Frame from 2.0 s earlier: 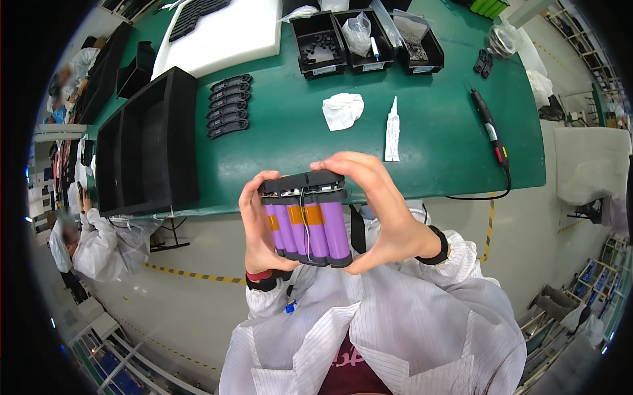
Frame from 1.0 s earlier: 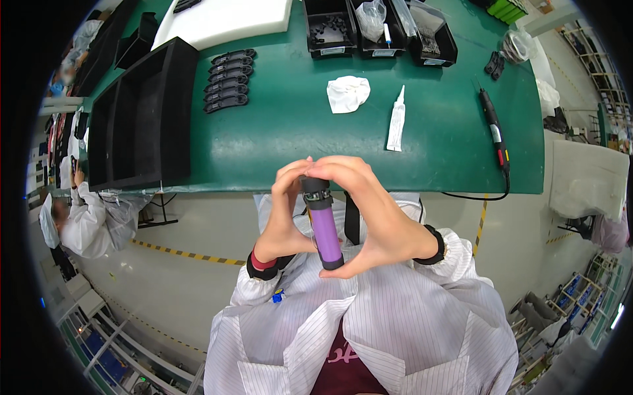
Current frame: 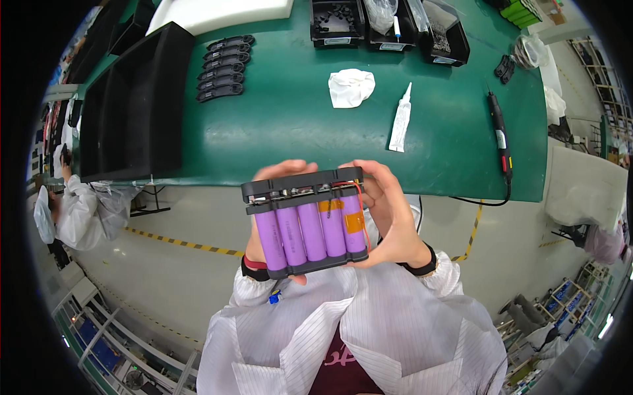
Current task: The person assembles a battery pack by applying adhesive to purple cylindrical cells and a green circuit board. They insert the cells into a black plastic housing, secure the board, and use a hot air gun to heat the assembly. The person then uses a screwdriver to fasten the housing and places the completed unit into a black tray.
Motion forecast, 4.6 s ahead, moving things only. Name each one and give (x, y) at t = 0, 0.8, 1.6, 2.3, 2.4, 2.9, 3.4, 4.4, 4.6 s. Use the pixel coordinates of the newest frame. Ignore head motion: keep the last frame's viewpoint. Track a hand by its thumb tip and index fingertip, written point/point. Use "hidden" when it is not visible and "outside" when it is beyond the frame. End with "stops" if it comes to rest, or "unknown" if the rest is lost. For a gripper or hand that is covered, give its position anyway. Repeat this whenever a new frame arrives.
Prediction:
purple-cell battery pack with black end caps: (308, 222) (343, 214) (378, 187) (349, 172) (347, 171) (346, 168) (349, 170) (354, 166) (357, 159)
left hand: (306, 285)/(276, 163) (331, 264)/(305, 178) (356, 214)/(344, 157) (338, 207)/(322, 136) (336, 205)/(320, 136) (329, 202)/(321, 136) (332, 194)/(322, 140) (350, 193)/(325, 128) (370, 188)/(323, 126)
right hand: (346, 266)/(359, 162) (368, 259)/(380, 184) (373, 223)/(380, 194) (380, 193)/(383, 173) (375, 196)/(382, 174) (369, 188)/(368, 137) (373, 188)/(373, 141) (374, 197)/(373, 177) (372, 188)/(372, 171)

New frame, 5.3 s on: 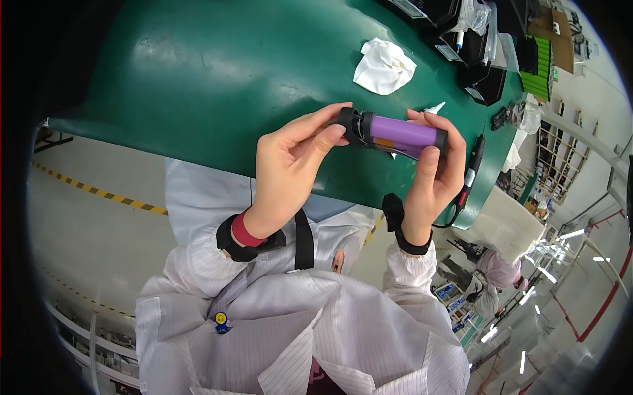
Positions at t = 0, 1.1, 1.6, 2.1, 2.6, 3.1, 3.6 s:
purple-cell battery pack with black end caps: (394, 133) (390, 144) (391, 150) (336, 158) (325, 185) (318, 208) (319, 235)
left hand: (340, 129)/(346, 100) (354, 144)/(360, 109) (349, 141)/(353, 103) (339, 208)/(306, 107) (312, 227)/(303, 116) (285, 246)/(302, 179) (283, 265)/(299, 238)
right hand: (431, 144)/(433, 113) (439, 130)/(428, 111) (431, 146)/(431, 123) (323, 178)/(379, 143) (332, 228)/(373, 148) (320, 236)/(390, 185) (319, 244)/(377, 215)

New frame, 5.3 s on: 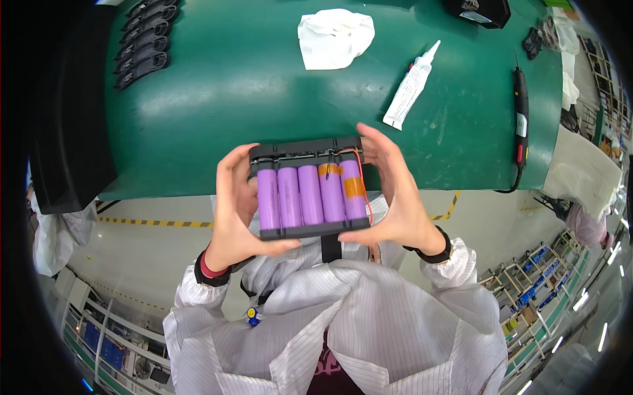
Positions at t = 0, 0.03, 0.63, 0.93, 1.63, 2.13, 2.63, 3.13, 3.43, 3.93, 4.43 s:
purple-cell battery pack with black end caps: (310, 190) (309, 187) (298, 137) (295, 122) (309, 162) (311, 161) (301, 146) (301, 127) (297, 125) (314, 126) (314, 113)
left hand: (300, 244)/(250, 137) (298, 238)/(250, 135) (274, 145)/(257, 112) (273, 120)/(259, 112) (303, 206)/(269, 133) (301, 207)/(278, 119) (283, 174)/(265, 103) (271, 124)/(266, 91) (267, 120)/(265, 88) (265, 151)/(298, 122) (310, 130)/(324, 114)
right hand: (340, 238)/(358, 134) (341, 235)/(357, 132) (329, 158)/(346, 128) (324, 131)/(348, 122) (334, 207)/(345, 142) (346, 206)/(361, 113) (325, 181)/(346, 105) (330, 123)/(343, 98) (351, 106)/(345, 91) (334, 109)/(342, 98) outside

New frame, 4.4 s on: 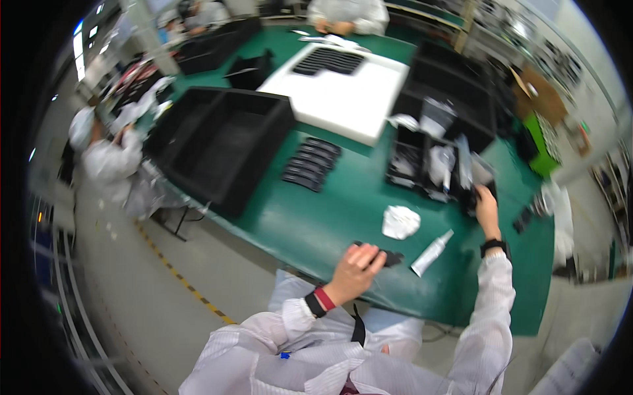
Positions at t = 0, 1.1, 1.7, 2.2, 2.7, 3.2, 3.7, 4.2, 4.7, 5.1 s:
small metal screw: hidden (468, 201) (400, 258) (394, 255) (393, 256) (393, 257) (391, 256) (390, 255) hidden hidden
left hand: (371, 266)/(383, 256) (363, 266)/(378, 256) (359, 263)/(376, 253) (360, 260)/(376, 249) (361, 260)/(379, 250) (361, 260)/(377, 250) (362, 259)/(377, 249) (360, 259)/(378, 249) (357, 259)/(369, 248) (361, 260)/(375, 249)
right hand: (479, 196)/(476, 186) (469, 205)/(473, 205) (406, 263)/(405, 256) (399, 260)/(398, 256) (395, 260)/(398, 256) (395, 260)/(397, 255) (394, 259)/(395, 254) (394, 259)/(394, 255) (496, 272)/(481, 269) (516, 273)/(500, 263)

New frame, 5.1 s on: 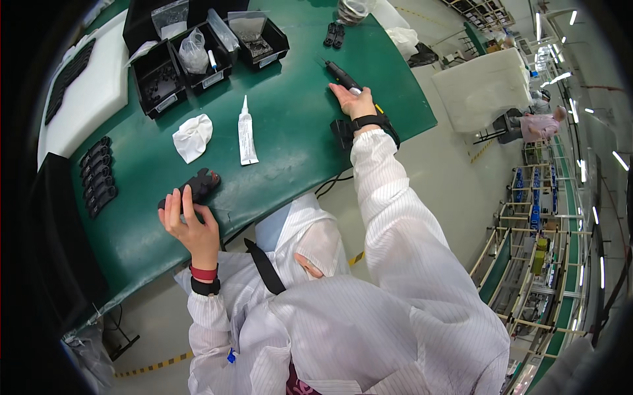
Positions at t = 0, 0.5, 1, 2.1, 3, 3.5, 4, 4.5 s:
black and red corded electric screwdriver: (354, 89) (376, 96) (294, 96) (239, 119) (234, 116) (201, 117) (198, 112) (322, 74)
left hand: (193, 204)/(187, 186) (194, 209)/(189, 189) (195, 208)/(189, 188) (191, 207)/(185, 187) (191, 200)/(182, 181) (185, 203)/(176, 186) stops
right hand: (367, 84)/(342, 86) (367, 85)/(367, 74) (260, 98)/(262, 84) (193, 140)/(204, 119) (190, 133)/(199, 124) (182, 145)/(205, 119) (178, 149)/(203, 111) (305, 68)/(310, 76)

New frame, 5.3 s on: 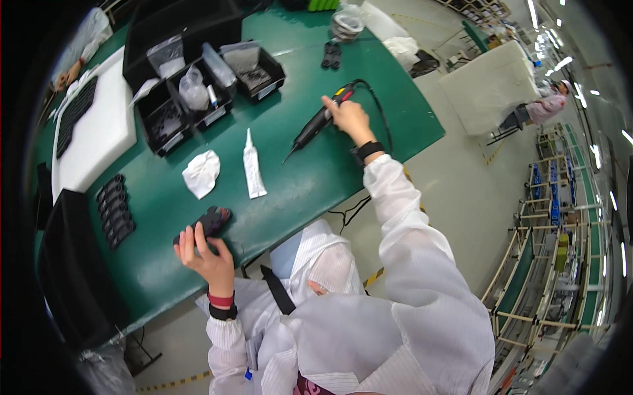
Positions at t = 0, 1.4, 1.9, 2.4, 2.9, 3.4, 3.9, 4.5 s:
right hand: (324, 100)/(338, 121) (228, 221)/(224, 213) (219, 206)/(212, 203) (224, 204)/(210, 190) (216, 254)/(211, 222) (224, 232)/(209, 217) (263, 118)/(256, 112) (262, 80)/(260, 78)

